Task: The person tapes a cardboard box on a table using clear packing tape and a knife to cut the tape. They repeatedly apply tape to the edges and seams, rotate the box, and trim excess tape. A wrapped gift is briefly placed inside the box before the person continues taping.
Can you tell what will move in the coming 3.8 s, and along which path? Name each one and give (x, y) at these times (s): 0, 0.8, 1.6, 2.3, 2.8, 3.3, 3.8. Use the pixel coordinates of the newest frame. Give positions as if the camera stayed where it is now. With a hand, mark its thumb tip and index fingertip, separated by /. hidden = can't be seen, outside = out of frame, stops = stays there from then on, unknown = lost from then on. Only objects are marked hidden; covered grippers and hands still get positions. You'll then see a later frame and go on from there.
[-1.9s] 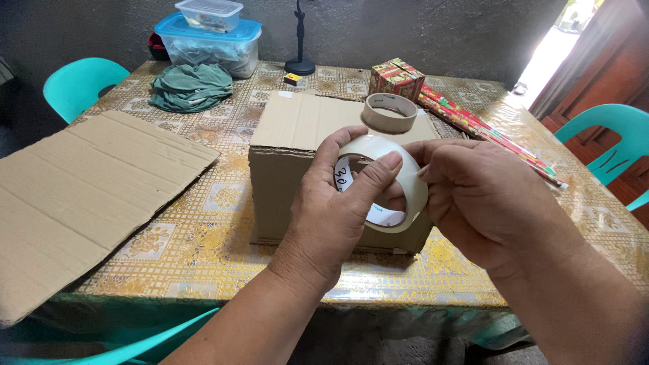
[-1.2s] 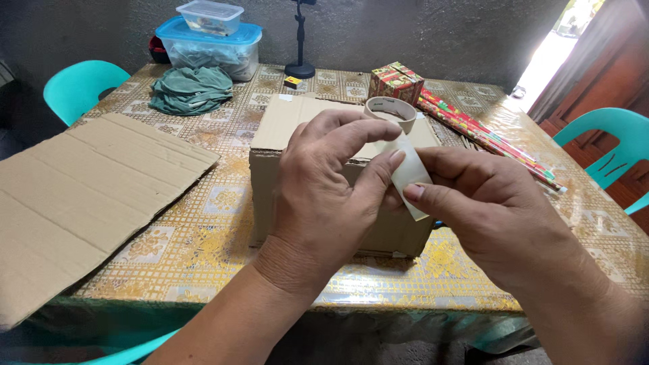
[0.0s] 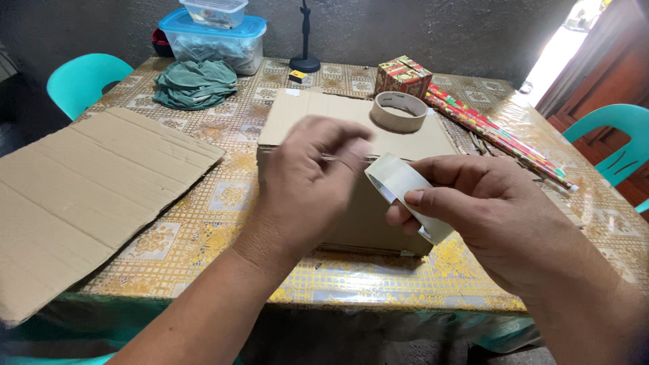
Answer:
clear tape roll: (408, 198) (397, 222) (401, 218) (396, 231) (360, 208) (347, 252) (279, 235)
left hand: (365, 145)/(365, 138) (368, 188)/(357, 187) (354, 164)/(357, 158) (367, 201)/(361, 209) (308, 177)/(302, 188) (274, 165)/(277, 181) (263, 128)/(259, 120)
right hand: (418, 197)/(397, 196) (394, 220)/(377, 221) (405, 212)/(388, 214) (388, 225)/(379, 235) (363, 244)/(363, 227) (332, 264)/(357, 253) (277, 239)/(273, 236)

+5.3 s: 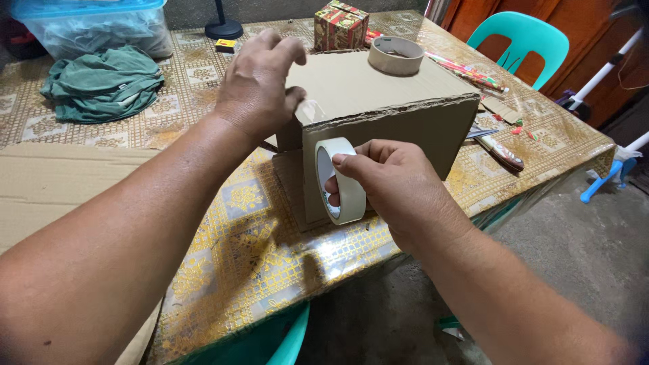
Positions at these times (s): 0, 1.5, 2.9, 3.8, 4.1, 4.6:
clear tape roll: (340, 181) (347, 195) (350, 204) (336, 204) (329, 205) (335, 201)
kitchen knife with brown handle: (495, 148) (495, 148) (495, 148) (495, 148) (497, 136) (567, 99)
left hand: (301, 92)/(297, 61) (325, 145)/(317, 125) (325, 152)/(318, 131) (328, 159)/(312, 126) (322, 158)/(295, 116) (336, 162)/(281, 124)
right hand: (336, 157)/(336, 169) (351, 187)/(337, 206) (352, 200)/(356, 228) (463, 143)/(463, 135) (498, 179)/(491, 177) (544, 120)/(543, 127)

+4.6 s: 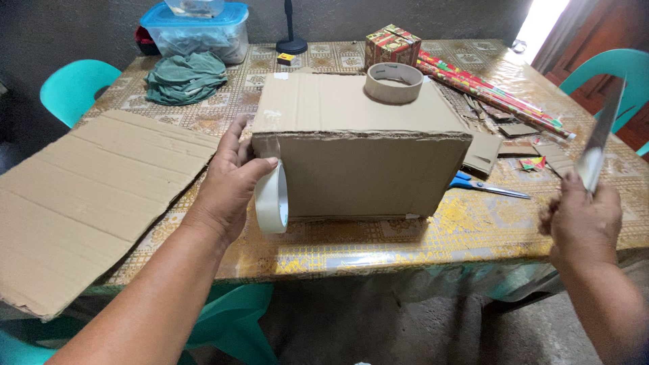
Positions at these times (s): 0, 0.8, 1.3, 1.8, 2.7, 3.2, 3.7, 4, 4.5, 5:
clear tape roll: (272, 197) (251, 200) (256, 200) (221, 206) hidden hidden hidden (175, 219) stops
kitchen knife with brown handle: (594, 157) (291, 149) (307, 157) (375, 172) (455, 212) stops
left hand: (270, 161)/(245, 122) (264, 158)/(266, 170) (263, 159)/(265, 174) (219, 170)/(216, 174) (272, 107)/(287, 125) (269, 123)/(283, 141) (266, 121)/(285, 134) (258, 123)/(282, 133) (279, 144)/(287, 143) (276, 139)/(284, 142)
right hand: (569, 177)/(570, 186) (326, 164)/(328, 142) (343, 172)/(342, 152) (408, 194)/(405, 177) (302, 135)/(303, 178) (283, 164)/(291, 196) (297, 203)/(307, 220) (394, 231)/(399, 233) (449, 140)/(474, 124) (400, 94)/(406, 83)

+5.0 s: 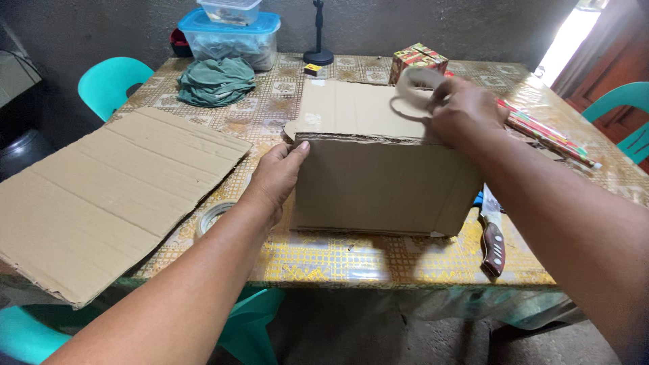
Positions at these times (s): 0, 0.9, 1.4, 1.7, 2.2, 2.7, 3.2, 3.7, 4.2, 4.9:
cardboard box: (385, 156) (386, 156) (385, 127) (388, 104) (384, 135) (380, 165) stops
brown tape roll: (422, 88) (519, 222) stops
left hand: (304, 145)/(311, 149) (297, 220)/(292, 214) (291, 158)/(297, 160) (283, 109)/(294, 116) (272, 72)/(283, 87) (290, 120)/(297, 134) (296, 128)/(298, 141) (297, 125)/(300, 136) (283, 114)/(298, 116) (312, 180)/(316, 138)
right hand: (429, 109)/(435, 99) (454, 236)/(461, 218) (487, 160)/(480, 156) (507, 100)/(488, 95) (541, 76)/(506, 96) (486, 152)/(476, 158) (510, 137)/(488, 158) (499, 159)/(482, 166) (504, 158)/(491, 166) (532, 177)/(519, 181)

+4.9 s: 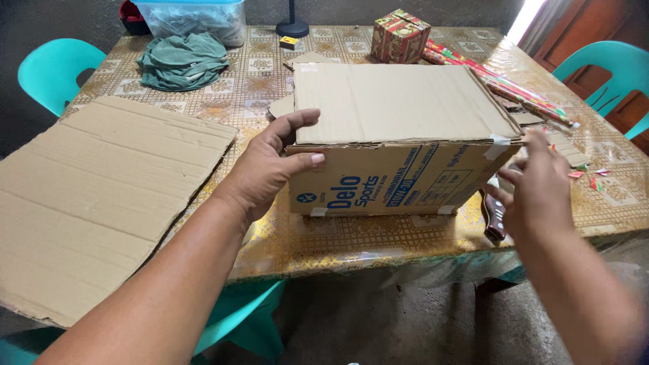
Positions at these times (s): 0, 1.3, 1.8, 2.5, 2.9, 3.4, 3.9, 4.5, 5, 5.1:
clear tape roll: hidden (360, 186) (385, 92) (381, 88) (394, 87) (389, 82) (390, 85) (382, 82) stops
cardboard box: (400, 140) (382, 130) (363, 151) (383, 138) stops
left hand: (323, 163)/(320, 117) (314, 154)/(325, 129) (316, 167)/(324, 139) (336, 126)/(349, 105) (370, 141)/(368, 115) (380, 119)/(366, 115) (385, 130)/(375, 121) stops
right hand: (539, 141)/(523, 146) (420, 195)/(396, 185) (427, 106)/(403, 74) (409, 110)/(395, 79) (435, 51)/(414, 66) (410, 85)/(385, 55) (416, 70)/(393, 49) (411, 73)/(389, 49) stops

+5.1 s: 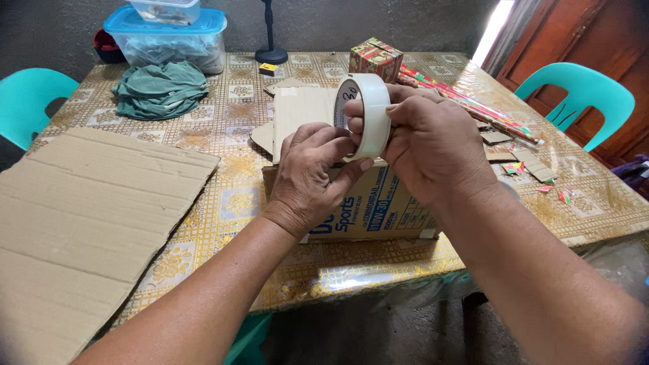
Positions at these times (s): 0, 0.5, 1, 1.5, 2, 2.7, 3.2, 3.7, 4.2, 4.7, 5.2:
clear tape roll: (363, 118) (357, 113) (360, 123) (361, 131) (360, 131) (361, 131) (358, 131) (370, 133) (353, 165) (354, 167) (354, 171)
left hand: (367, 166)/(358, 148) (356, 155)/(357, 139) (357, 162)/(362, 147) (358, 166)/(362, 153) (357, 166)/(361, 154) (356, 166)/(359, 154) (358, 168)/(360, 154) (341, 144)/(348, 132) (337, 131)/(341, 119) (337, 132)/(342, 124) (338, 134)/(343, 128)
right hand: (391, 109)/(367, 88) (388, 107)/(398, 73) (397, 109)/(398, 103) (400, 120)/(409, 115) (390, 124)/(392, 112) (402, 115)/(402, 111) (398, 122)/(406, 117) (406, 142)/(384, 96) (379, 162)/(373, 152) (389, 146)/(385, 140) (389, 139)/(393, 137)

